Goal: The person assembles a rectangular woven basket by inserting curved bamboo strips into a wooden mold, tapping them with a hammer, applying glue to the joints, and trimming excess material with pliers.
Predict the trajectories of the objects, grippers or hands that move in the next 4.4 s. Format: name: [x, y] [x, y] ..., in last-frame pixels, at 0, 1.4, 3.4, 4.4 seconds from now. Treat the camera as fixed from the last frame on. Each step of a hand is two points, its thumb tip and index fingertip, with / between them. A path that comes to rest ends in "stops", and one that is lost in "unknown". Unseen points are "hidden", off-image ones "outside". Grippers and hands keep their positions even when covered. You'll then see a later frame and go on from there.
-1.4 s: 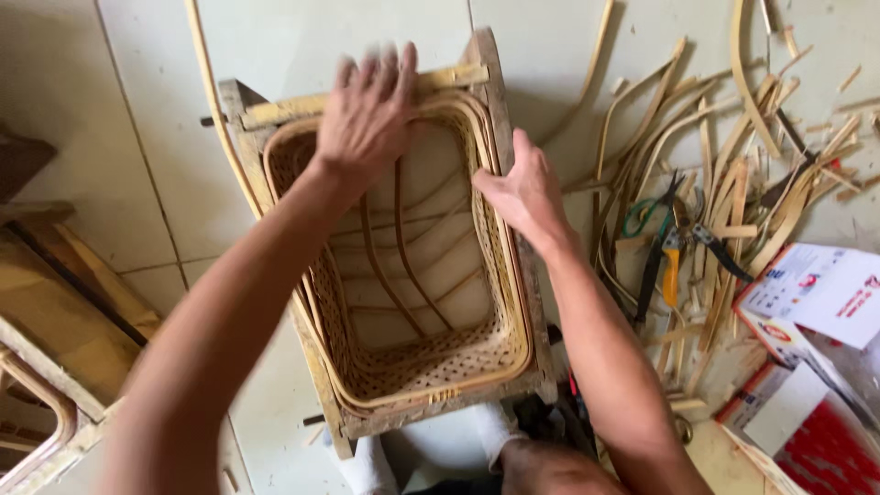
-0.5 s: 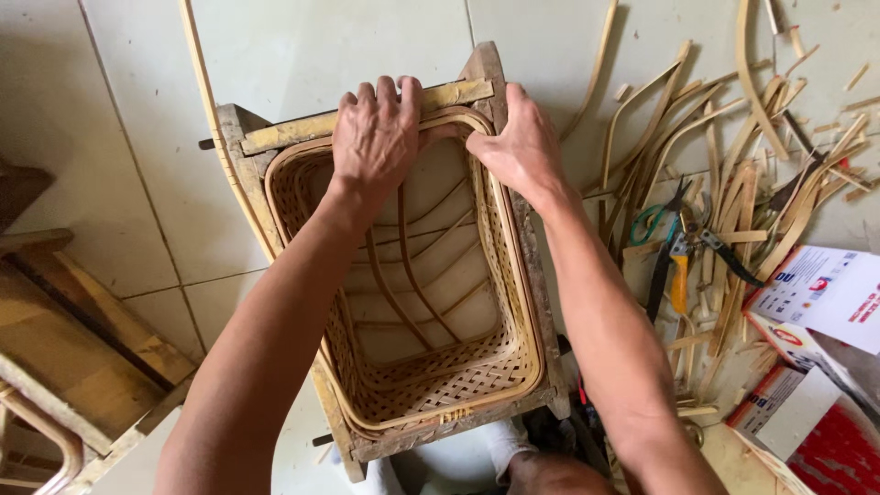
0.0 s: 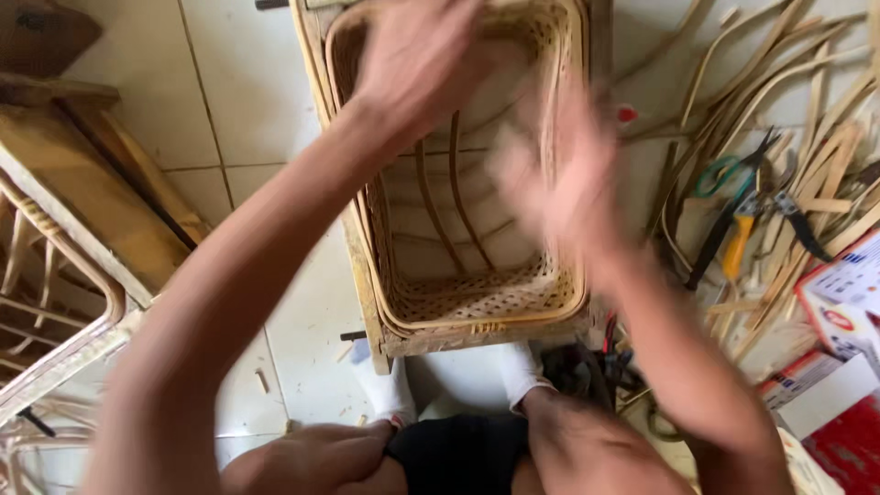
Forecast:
long curved bamboo rim strip: [437, 325] [426, 316] [434, 328] [399, 327]
left hand: [448, 63]/[440, 4] [337, 117]/[305, 36] [349, 63]/[309, 33] [341, 54]/[289, 18]
right hand: [489, 176]/[517, 139] outside [356, 33]/outside [371, 310]/[391, 303]

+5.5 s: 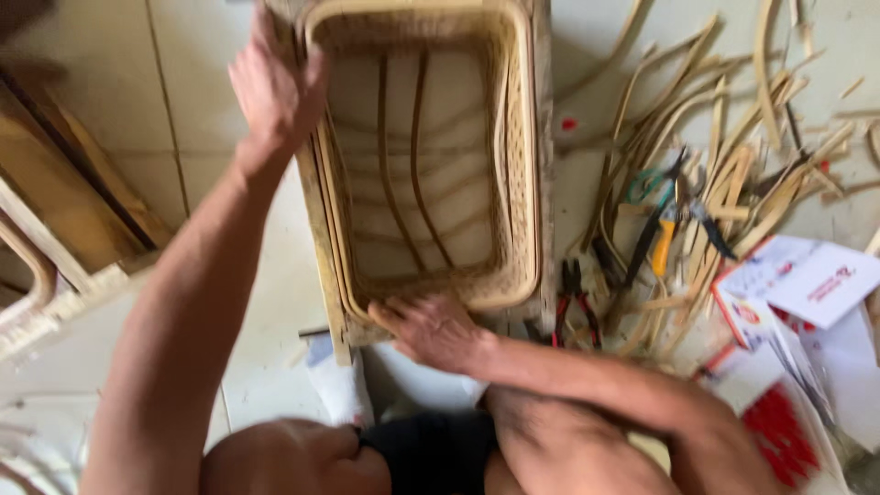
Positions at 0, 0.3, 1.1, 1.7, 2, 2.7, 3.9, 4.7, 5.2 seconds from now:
long curved bamboo rim strip: [374, 313] [395, 312] [408, 304] [409, 301] [415, 296] [384, 299] [400, 297] [400, 291] [410, 285]
pruning shears with yellow and black handles: [679, 220] [679, 220] [679, 220] [679, 220] [679, 220] [679, 220] [594, 185] [436, 123] [438, 104]
left hand: [312, 49]/[286, 30] [311, 57]/[277, 17] [313, 41]/outside [392, 18]/[403, 0] [385, 7]/outside [365, 21]/[371, 12] [391, 10]/[397, 4] [395, 17]/[404, 5] [390, 20]/outside
right hand: [392, 348]/[371, 304] [457, 55]/[467, 16] [462, 4]/[464, 0] [457, 9]/[459, 8] [517, 39]/outside [659, 233]/[710, 218] [559, 217]/[552, 181] [422, 154]/[429, 129] [421, 134]/[432, 124]

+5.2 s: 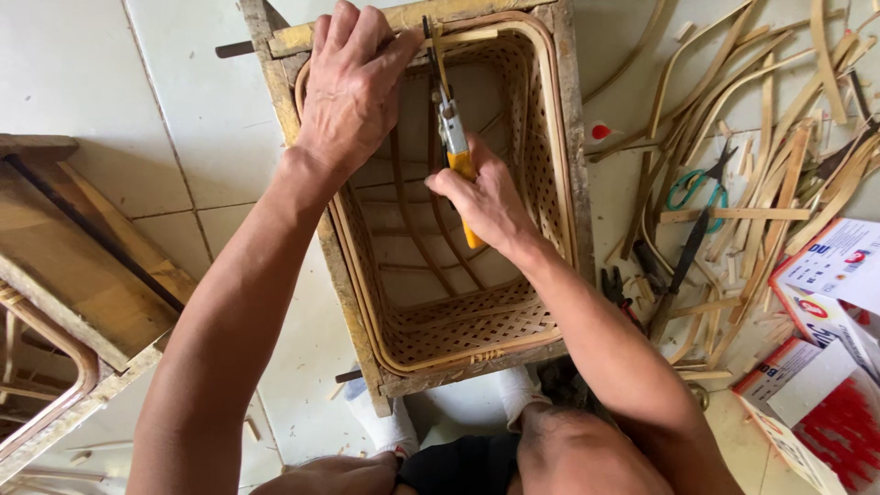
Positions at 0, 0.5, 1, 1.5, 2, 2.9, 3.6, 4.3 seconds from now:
pruning shears with yellow and black handles: [454, 140] [453, 138] [453, 132] [731, 159] [706, 187] stops
left hand: [391, 61]/[412, 37] [387, 67]/[408, 43] [392, 55]/[405, 26] [390, 59]/[421, 33] [425, 73]/[418, 61] [425, 87]/[426, 67] [418, 88]/[415, 69] [425, 101]/[427, 64]
right hand: [438, 180]/[450, 164] [430, 173]/[438, 156] [427, 164]/[441, 169] [685, 181]/[694, 159] [697, 150]/[751, 116] [442, 56]/[440, 58] [459, 75]/[448, 81] [468, 60]/[455, 59]

